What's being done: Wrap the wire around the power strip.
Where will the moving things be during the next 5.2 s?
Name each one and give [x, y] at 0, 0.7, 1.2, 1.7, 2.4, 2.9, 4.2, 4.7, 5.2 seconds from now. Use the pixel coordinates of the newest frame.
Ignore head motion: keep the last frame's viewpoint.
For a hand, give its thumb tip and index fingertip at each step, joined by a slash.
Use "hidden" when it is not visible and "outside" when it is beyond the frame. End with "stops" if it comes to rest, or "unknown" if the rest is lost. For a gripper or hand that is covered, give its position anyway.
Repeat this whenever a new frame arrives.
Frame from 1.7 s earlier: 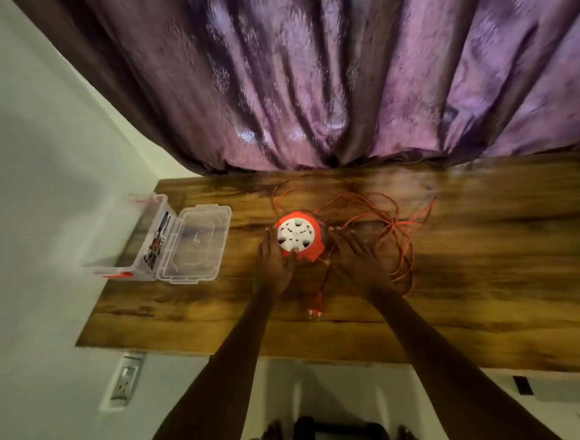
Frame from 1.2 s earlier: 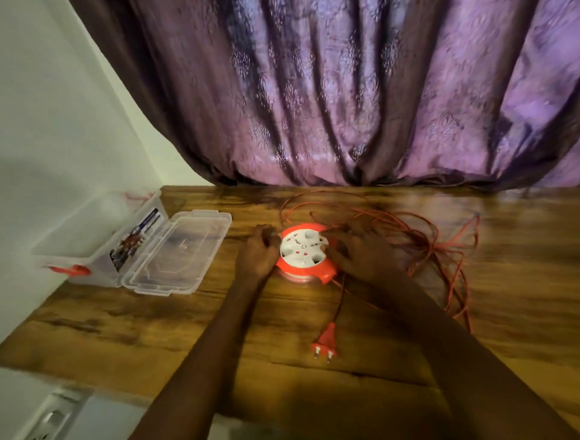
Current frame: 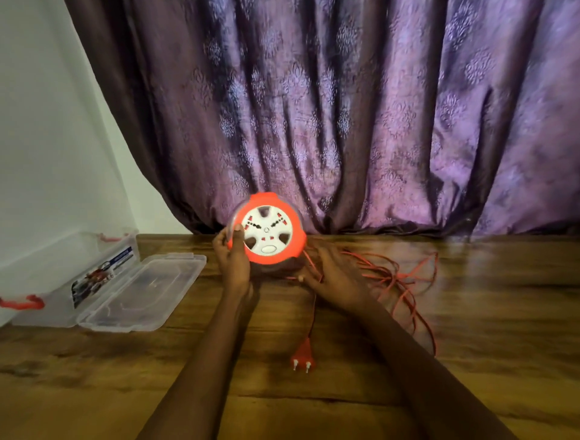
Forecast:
round orange and white power strip reel with cord: [266, 230] [254, 235] [279, 239] [294, 243] [304, 236] [310, 238] [276, 224] [264, 220] [276, 217]
left hand: [238, 228]/[233, 230] [228, 231]/[225, 234] [253, 233]/[251, 232] [277, 238]/[270, 229] [274, 231]/[267, 217] [291, 253]/[281, 243] [252, 245]/[267, 246] [249, 248]/[267, 243] [259, 246]/[275, 242]
right hand: [301, 278]/[310, 244] [332, 265]/[352, 239] [310, 250]/[304, 234] [286, 252]/[310, 224] [309, 256]/[297, 227] [309, 257]/[308, 224] [332, 260]/[338, 264] [306, 183]/[306, 180] [324, 208]/[319, 209]

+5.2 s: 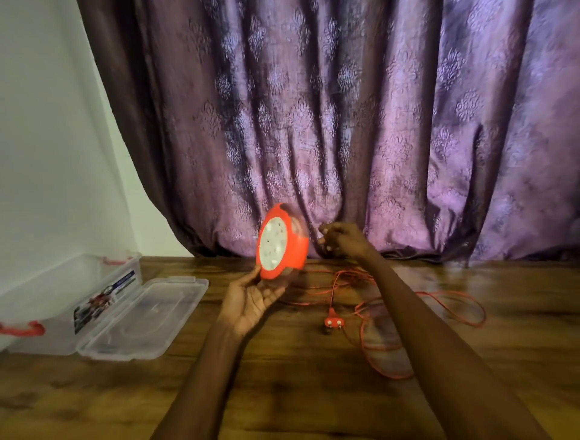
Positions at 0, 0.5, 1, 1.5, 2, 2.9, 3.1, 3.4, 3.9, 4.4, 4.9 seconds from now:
round orange and white power strip reel with cord: [281, 243] [342, 265] [337, 269] [342, 275] [328, 264] [352, 265] [347, 263] [328, 267] [337, 267] [349, 266] [321, 268]
left hand: [264, 271]/[279, 267] [327, 296]/[320, 279] [322, 288]/[317, 280] [326, 298]/[314, 279] [313, 284]/[303, 271] [337, 288]/[324, 268] [332, 285]/[318, 266] [308, 281]/[302, 267] [322, 286]/[309, 268] [339, 289]/[323, 269] [303, 280]/[301, 270]
right hand: [327, 234]/[322, 234] [367, 264]/[366, 240] [360, 276]/[352, 258] [338, 290]/[343, 260] [358, 271]/[357, 265] [349, 256]/[356, 265] [357, 257]/[349, 278] [345, 289]/[328, 268] [341, 297]/[329, 269] [353, 258]/[346, 277] [346, 294]/[327, 274]

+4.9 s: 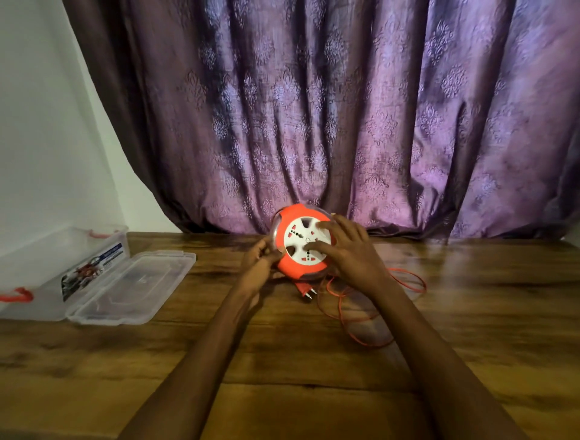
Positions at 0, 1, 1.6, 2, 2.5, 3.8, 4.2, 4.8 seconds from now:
round orange and white power strip reel with cord: [304, 240] [321, 237] [304, 248] [313, 240] [320, 241] [309, 234] [316, 236] [324, 236]
left hand: [286, 252]/[284, 242] [307, 261]/[295, 245] [281, 255]/[285, 244] [294, 256]/[287, 243] [308, 261]/[295, 246] [294, 246]/[288, 240] [300, 249]/[292, 247] [314, 257]/[302, 254]
right hand: [326, 264]/[309, 246] [328, 230]/[322, 246] [322, 268]/[295, 253] [317, 257]/[306, 230] [312, 245]/[328, 227] [326, 250]/[303, 235] [331, 241]/[309, 237] [326, 224]/[326, 242]

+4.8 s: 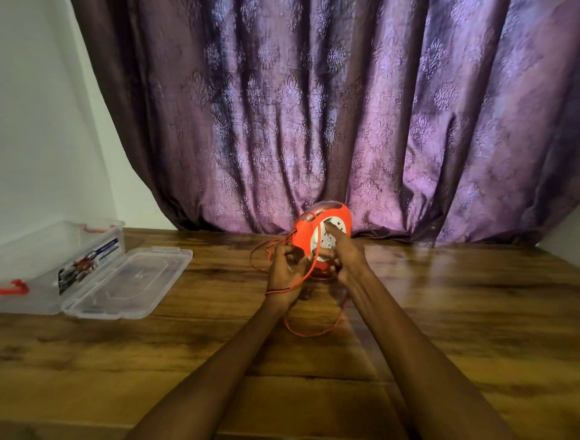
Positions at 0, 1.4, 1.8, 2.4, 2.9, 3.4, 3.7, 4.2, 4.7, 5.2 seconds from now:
round orange and white power strip reel with cord: [323, 236] [289, 216] [254, 210] [264, 218] [288, 227] [303, 238] [314, 218] [300, 227] [306, 233] [305, 234]
left hand: [312, 256]/[301, 253] [261, 232]/[266, 230] [230, 231]/[238, 231] [240, 236]/[246, 237] [275, 240]/[270, 240] [284, 246]/[280, 242] [300, 246]/[292, 240] [281, 241]/[279, 236] [285, 242]/[284, 238] [285, 246]/[279, 239]
right hand: [325, 225]/[324, 241] [367, 229]/[364, 222] [326, 262]/[320, 263] [367, 245]/[368, 241] [308, 234]/[297, 219] [319, 245]/[294, 240] [308, 228]/[327, 205] [319, 227]/[321, 233] [315, 244]/[295, 230] [312, 230]/[305, 246]

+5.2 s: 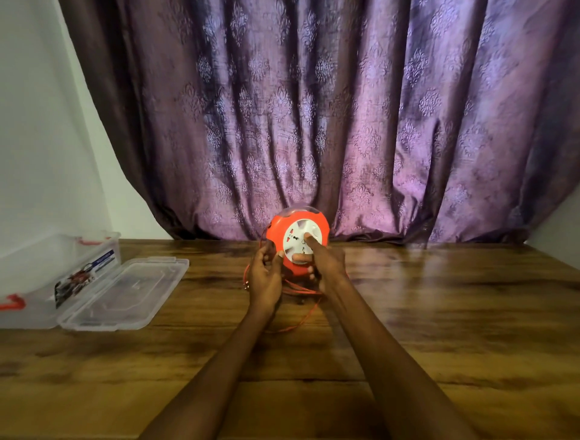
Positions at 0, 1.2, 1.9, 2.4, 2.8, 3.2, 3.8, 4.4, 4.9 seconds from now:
round orange and white power strip reel with cord: [299, 239] [305, 242] [294, 242] [303, 235] [288, 232] [288, 238] [305, 237] [301, 242] [317, 244]
left hand: [280, 252]/[274, 245] [287, 255]/[279, 246] [273, 245]/[275, 246] [284, 248]/[275, 236] [268, 244]/[266, 238] [267, 243]/[270, 243] [286, 250]/[279, 240] [280, 247]/[281, 240] [263, 242]/[273, 253]
right hand: [306, 235]/[300, 251] [308, 231]/[306, 248] [315, 250]/[285, 247] [292, 237]/[314, 221] [305, 231]/[305, 242] [308, 251]/[279, 241] [305, 225]/[305, 241] [318, 228]/[328, 207] [334, 236]/[339, 226]

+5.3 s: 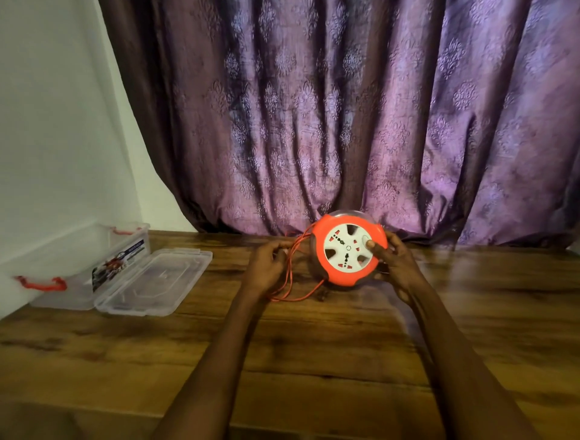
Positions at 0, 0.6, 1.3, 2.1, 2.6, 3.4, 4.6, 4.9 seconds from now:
round orange and white power strip reel with cord: [348, 248] [352, 252] [351, 249] [353, 248] [359, 247] [356, 243] [311, 224] [311, 227]
left hand: [283, 251]/[290, 243] [270, 266]/[274, 273] [278, 257]/[279, 253] [269, 252]/[267, 246] [267, 264]/[280, 265] [253, 257]/[261, 248] [299, 247]/[292, 239] [298, 249]/[289, 240]
right hand: [367, 242]/[370, 232] [371, 246]/[378, 236] [368, 246]/[378, 235] [370, 246]/[380, 235] [375, 245]/[386, 235] [377, 238]/[378, 226] [321, 244]/[322, 223] [310, 243]/[314, 215]

